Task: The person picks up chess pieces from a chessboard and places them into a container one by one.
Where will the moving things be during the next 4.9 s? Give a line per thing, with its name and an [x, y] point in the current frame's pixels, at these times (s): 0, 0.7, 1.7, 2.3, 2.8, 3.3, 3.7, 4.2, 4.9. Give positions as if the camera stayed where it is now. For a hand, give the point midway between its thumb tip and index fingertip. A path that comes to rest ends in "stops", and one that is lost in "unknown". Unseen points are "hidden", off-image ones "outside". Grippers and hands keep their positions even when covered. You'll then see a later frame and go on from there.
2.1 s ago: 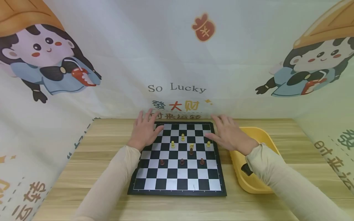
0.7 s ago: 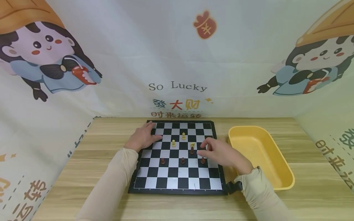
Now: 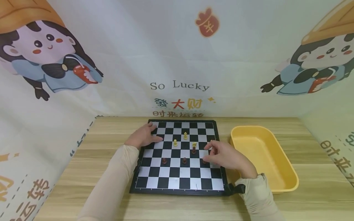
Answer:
dark brown chess pawn: [205, 161] [205, 161] [205, 160] [207, 153] [217, 146] [229, 141] [236, 140] [245, 138] [251, 136]
right hand: [198, 151] [198, 157] [198, 157] [200, 153] [208, 147] [219, 142] [226, 140] [234, 139] [240, 136]

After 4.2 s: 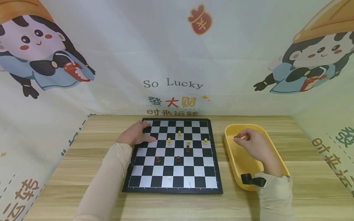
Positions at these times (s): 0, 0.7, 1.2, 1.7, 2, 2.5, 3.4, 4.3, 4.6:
dark brown chess pawn: [238, 136] [245, 134] [245, 136] [244, 138] [243, 136] [244, 141] [244, 148] [244, 156] [250, 162]
right hand: [228, 137] [234, 134] [234, 137] [234, 137] [233, 136] [234, 141] stops

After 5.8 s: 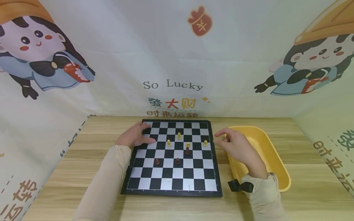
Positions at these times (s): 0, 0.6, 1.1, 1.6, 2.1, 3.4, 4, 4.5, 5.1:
tall dark brown chess piece: [187, 151] [187, 151] [187, 151] [187, 151] [188, 151] [188, 150] [188, 149] [203, 138] [222, 129]
right hand: [208, 137] [190, 144] [184, 147] [183, 147] [182, 149] [183, 149] [182, 149] [195, 138] [213, 132]

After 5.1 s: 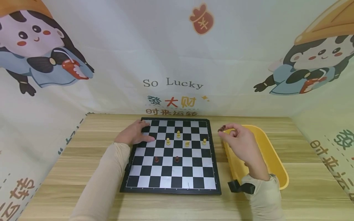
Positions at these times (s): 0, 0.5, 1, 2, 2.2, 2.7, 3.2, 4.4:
tall dark brown chess piece: [222, 128] [240, 125] [253, 124] [251, 130] [251, 132] [248, 135] [246, 141] [245, 147]
right hand: [213, 131] [229, 127] [240, 126] [239, 132] [239, 133] [236, 136] [236, 142] [236, 147]

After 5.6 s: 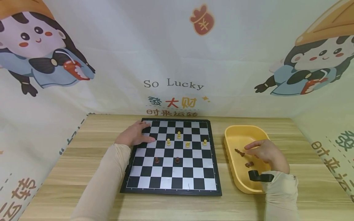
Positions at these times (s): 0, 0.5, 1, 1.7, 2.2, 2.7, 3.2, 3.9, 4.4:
right hand: [236, 148] [235, 144] [228, 140] [212, 137] [200, 142] [186, 147] [178, 151] [171, 156] [171, 158]

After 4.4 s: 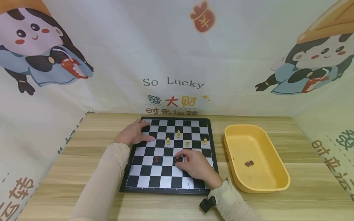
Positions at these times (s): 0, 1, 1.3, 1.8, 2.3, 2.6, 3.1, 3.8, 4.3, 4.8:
dark brown chess pawn: [177, 160] [177, 158] [177, 158] [178, 158] [182, 154] [189, 147] [200, 140] [226, 128] [243, 127] [248, 134]
right hand: [171, 157] [172, 156] [172, 156] [172, 156] [176, 152] [182, 146] [192, 139] [217, 130] [232, 128] [235, 134]

